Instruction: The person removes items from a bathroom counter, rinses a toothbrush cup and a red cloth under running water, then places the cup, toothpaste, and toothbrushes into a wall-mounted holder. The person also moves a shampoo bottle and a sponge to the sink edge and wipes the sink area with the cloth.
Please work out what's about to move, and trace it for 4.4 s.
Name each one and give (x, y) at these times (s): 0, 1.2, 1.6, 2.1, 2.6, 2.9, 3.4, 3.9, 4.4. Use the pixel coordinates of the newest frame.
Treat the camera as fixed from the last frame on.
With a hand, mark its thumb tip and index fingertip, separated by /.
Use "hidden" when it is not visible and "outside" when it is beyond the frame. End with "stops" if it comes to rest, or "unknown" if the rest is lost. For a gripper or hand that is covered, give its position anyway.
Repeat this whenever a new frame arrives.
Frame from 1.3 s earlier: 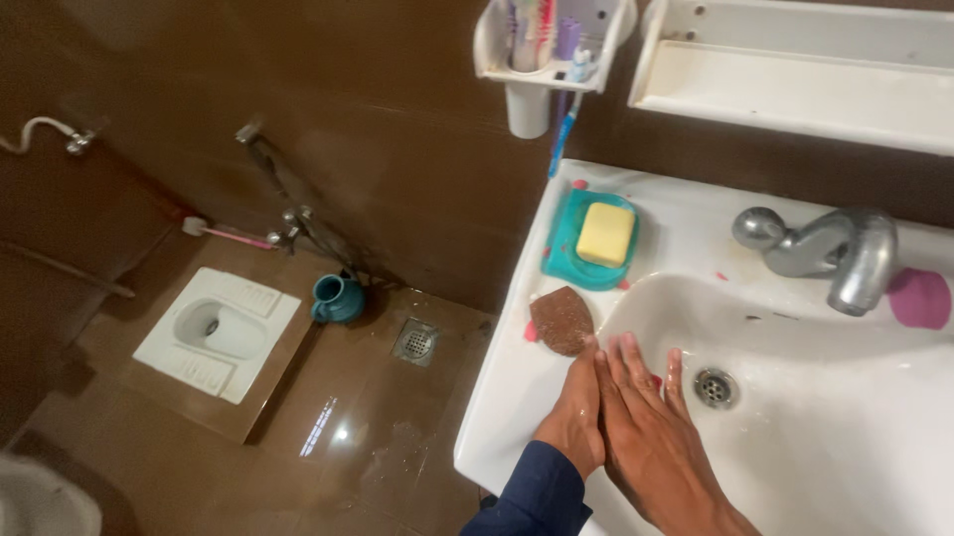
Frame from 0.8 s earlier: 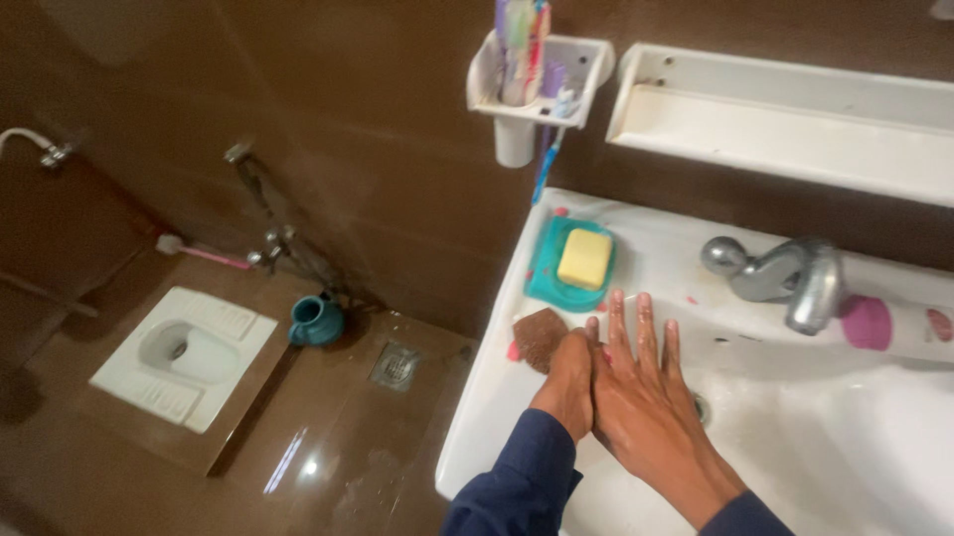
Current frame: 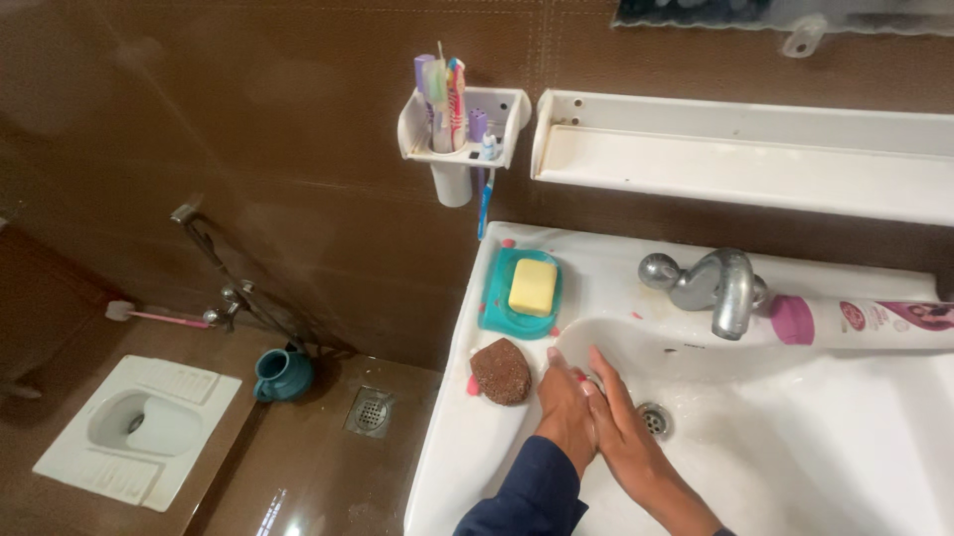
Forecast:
red cloth: (583, 381) hidden (576, 367) (578, 368) (554, 381) (538, 381) (547, 374) (551, 376) (571, 312)
left hand: (549, 354)/(580, 366) (576, 336)/(573, 339) (454, 336)/(448, 334) (474, 385)/(458, 349) (469, 384)/(467, 371) (452, 375)/(438, 366) (420, 376)/(427, 398) (464, 338)/(467, 333) (586, 276)/(578, 304)
right hand: (588, 390)/(591, 353) (586, 342)/(565, 352) (581, 319)/(559, 341) (572, 327)/(568, 343) (553, 338)/(544, 354) (539, 334)/(530, 353) (546, 327)/(541, 346) (557, 328)/(541, 341) (591, 301)/(555, 305)

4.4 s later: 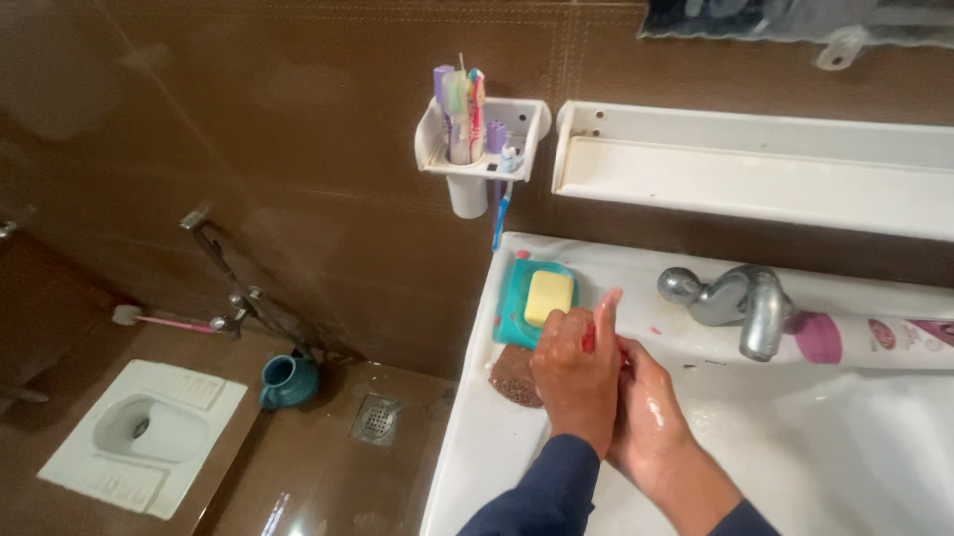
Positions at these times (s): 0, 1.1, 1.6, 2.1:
red cloth: (595, 341) (871, 244) (844, 253) (847, 262)
left hand: (611, 306)/(603, 333) (846, 180)/(864, 203) (824, 195)/(841, 210) (817, 203)/(843, 220)
right hand: (615, 329)/(577, 332) outside outside outside

